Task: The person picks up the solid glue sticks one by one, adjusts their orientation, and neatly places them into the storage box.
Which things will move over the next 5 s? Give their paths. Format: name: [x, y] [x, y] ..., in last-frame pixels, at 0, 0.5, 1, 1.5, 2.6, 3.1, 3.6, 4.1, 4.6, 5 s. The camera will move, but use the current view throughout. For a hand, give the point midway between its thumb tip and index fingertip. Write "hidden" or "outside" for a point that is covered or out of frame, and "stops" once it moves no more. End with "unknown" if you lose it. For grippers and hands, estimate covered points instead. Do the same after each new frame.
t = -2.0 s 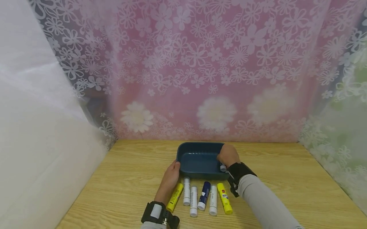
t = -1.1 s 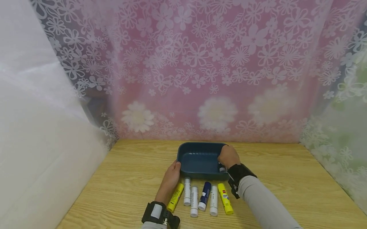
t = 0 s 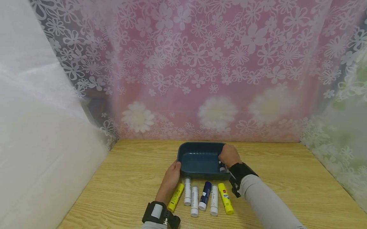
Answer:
right hand: [226, 157] [222, 153] [224, 150] [221, 157] [225, 186] [224, 191] stops

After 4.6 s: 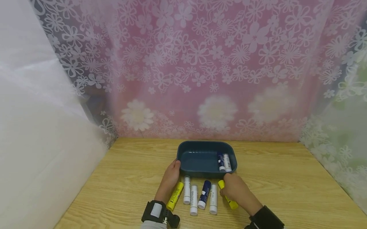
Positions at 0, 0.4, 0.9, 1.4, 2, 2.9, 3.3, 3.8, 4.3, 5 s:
yellow glue stick: [228, 195] [228, 194] [228, 195] [229, 194] [229, 194] [228, 189] [228, 187] [228, 182] [227, 173] [226, 162]
right hand: [225, 191] [226, 191] [227, 191] [228, 191] [227, 189] [225, 186] [225, 183] [225, 178] [225, 171] [224, 161]

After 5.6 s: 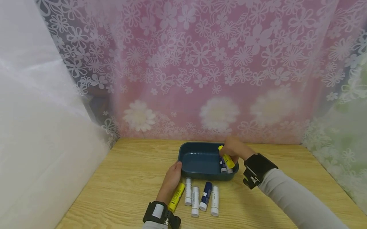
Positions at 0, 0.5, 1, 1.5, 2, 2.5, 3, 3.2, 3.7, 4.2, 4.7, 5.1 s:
yellow glue stick: [227, 157] [223, 151] [220, 153] [219, 158] [219, 161] [219, 161] [219, 161] [219, 161] [219, 162] stops
right hand: [225, 155] [222, 149] [220, 150] [220, 153] [221, 156] [220, 157] stops

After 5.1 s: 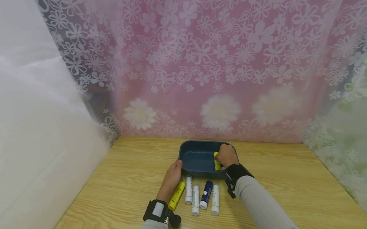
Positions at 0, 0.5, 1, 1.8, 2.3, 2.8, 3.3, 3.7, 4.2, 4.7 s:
right hand: [220, 157] [220, 157] [220, 157] [217, 156] [215, 155] [218, 148] [218, 150] [217, 163] [218, 180] [218, 187]

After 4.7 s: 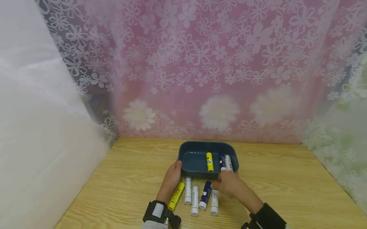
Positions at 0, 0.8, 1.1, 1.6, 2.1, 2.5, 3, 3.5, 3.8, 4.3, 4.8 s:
white glue stick: [214, 200] [214, 200] [214, 200] [216, 199] [218, 198] [219, 196] stops

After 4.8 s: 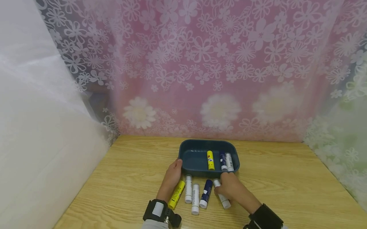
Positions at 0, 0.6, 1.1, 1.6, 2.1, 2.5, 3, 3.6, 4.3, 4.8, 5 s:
white glue stick: [222, 194] [222, 193] [223, 192] [224, 190] [226, 187] [225, 181] [225, 176] [223, 167] [220, 157] [218, 155] [217, 156]
right hand: [221, 190] [221, 188] [222, 186] [223, 186] [223, 182] [224, 177] [224, 172] [223, 165] [220, 155] [218, 152] [218, 153]

